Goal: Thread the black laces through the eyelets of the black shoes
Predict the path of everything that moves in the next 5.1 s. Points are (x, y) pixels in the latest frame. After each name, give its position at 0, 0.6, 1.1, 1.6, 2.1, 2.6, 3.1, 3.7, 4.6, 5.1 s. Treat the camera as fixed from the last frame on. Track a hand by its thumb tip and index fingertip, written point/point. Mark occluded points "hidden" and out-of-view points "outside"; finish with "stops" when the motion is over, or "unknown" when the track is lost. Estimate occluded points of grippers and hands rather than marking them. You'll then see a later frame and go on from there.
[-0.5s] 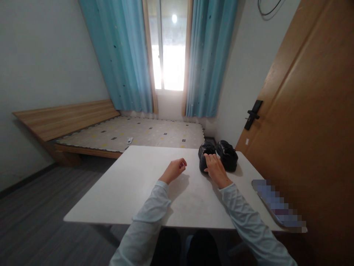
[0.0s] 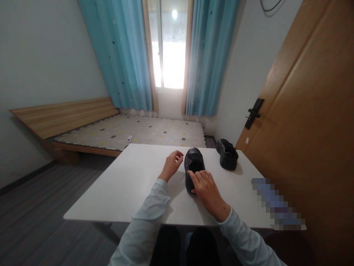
black leather shoe: (194, 167) (191, 179) (191, 181) (191, 183) stops
black shoelace: (194, 157) (194, 157) (194, 157) (194, 157) (191, 169) (193, 169) (195, 169) (200, 167) stops
left hand: (182, 157)/(183, 157) (188, 161)/(192, 158) (189, 163)/(193, 162) (189, 163)/(193, 162) (189, 163)/(192, 162) (192, 163)/(193, 163) (195, 178)/(198, 164) stops
right hand: (194, 185)/(188, 171) (192, 197)/(184, 186) (189, 203)/(185, 187) (195, 201)/(190, 184) (193, 181)/(194, 172) (195, 174)/(195, 173) (196, 172)/(198, 172) (201, 167)/(203, 168) (208, 161)/(209, 165) (211, 159)/(212, 164)

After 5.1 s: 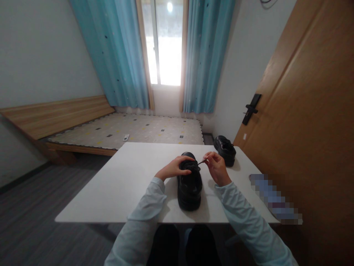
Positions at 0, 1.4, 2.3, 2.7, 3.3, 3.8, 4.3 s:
black shoelace: (197, 164) (193, 167) (191, 169) (192, 169) (192, 168) stops
left hand: (191, 173)/(194, 161) (189, 164)/(187, 160) (192, 172)/(190, 168) (193, 171)/(190, 170) (192, 170)/(189, 169) (192, 172)/(190, 169) (189, 168)/(185, 166)
right hand: (208, 156)/(209, 161) (194, 168)/(195, 168) (194, 171)/(194, 169) (194, 171)/(193, 169) (194, 170)/(196, 168) (196, 167)/(197, 166) (205, 160)/(207, 160)

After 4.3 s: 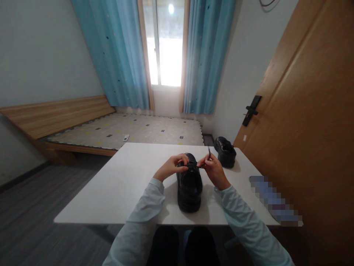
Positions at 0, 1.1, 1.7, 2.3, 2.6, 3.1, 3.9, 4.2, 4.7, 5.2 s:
left hand: (189, 169)/(185, 167) (166, 147)/(167, 152) (191, 170)/(191, 165) (191, 173)/(191, 166) stops
right hand: (205, 161)/(207, 161) (204, 162)/(205, 164) (194, 167)/(196, 168) (195, 164)/(196, 166) (195, 164)/(196, 166) (192, 170)/(194, 162) (195, 167)/(198, 164) (196, 168)/(196, 165) (197, 166)/(197, 166) (198, 165)/(200, 161)

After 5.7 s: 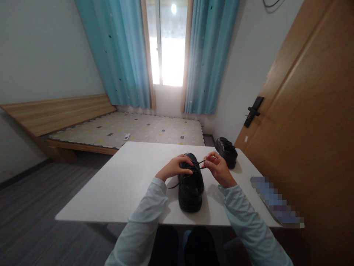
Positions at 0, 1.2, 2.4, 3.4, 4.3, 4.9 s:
black shoelace: (198, 165) (194, 168) (191, 167) (191, 165) (188, 161) (189, 161)
left hand: (192, 174)/(193, 166) (191, 171)/(189, 168) (192, 169)/(189, 168) (193, 168)/(189, 163) (184, 156)/(182, 155) (186, 156)/(184, 156)
right hand: (204, 162)/(208, 158) (198, 172)/(198, 162) (195, 175)/(191, 165) (195, 175)/(192, 165) stops

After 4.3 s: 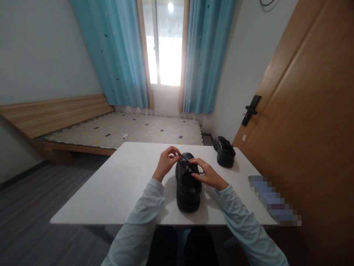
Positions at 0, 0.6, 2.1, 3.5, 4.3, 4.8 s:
black shoelace: (185, 160) (186, 161) (196, 165) stops
left hand: (181, 156)/(179, 155) (183, 156)/(182, 156) (191, 170)/(193, 158) (192, 175)/(195, 161) stops
right hand: (192, 175)/(189, 164) (192, 175)/(189, 162) (195, 165)/(197, 167) (196, 162)/(198, 164) (199, 163)/(202, 160) (206, 158)/(209, 156)

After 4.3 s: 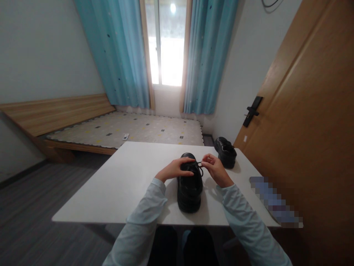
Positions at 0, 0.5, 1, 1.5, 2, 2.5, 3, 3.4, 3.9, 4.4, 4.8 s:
black shoelace: (199, 165) (199, 165) (200, 166) (200, 166) (201, 167) (193, 166) (191, 165) (190, 164) (189, 164) stops
left hand: (193, 175)/(196, 161) (193, 175)/(196, 161) (193, 175)/(196, 161) (192, 175)/(195, 161) (193, 174)/(195, 161) (188, 164)/(185, 163) (187, 167)/(185, 167) (187, 163)/(185, 165) (188, 162)/(185, 163) (187, 163)/(181, 160) (184, 158)/(178, 155)
right hand: (201, 163)/(204, 161) (207, 158)/(211, 157) (210, 156)/(213, 156) (210, 155)/(212, 155) (208, 156)/(209, 157) (195, 171)/(194, 162) (192, 177)/(190, 161) stops

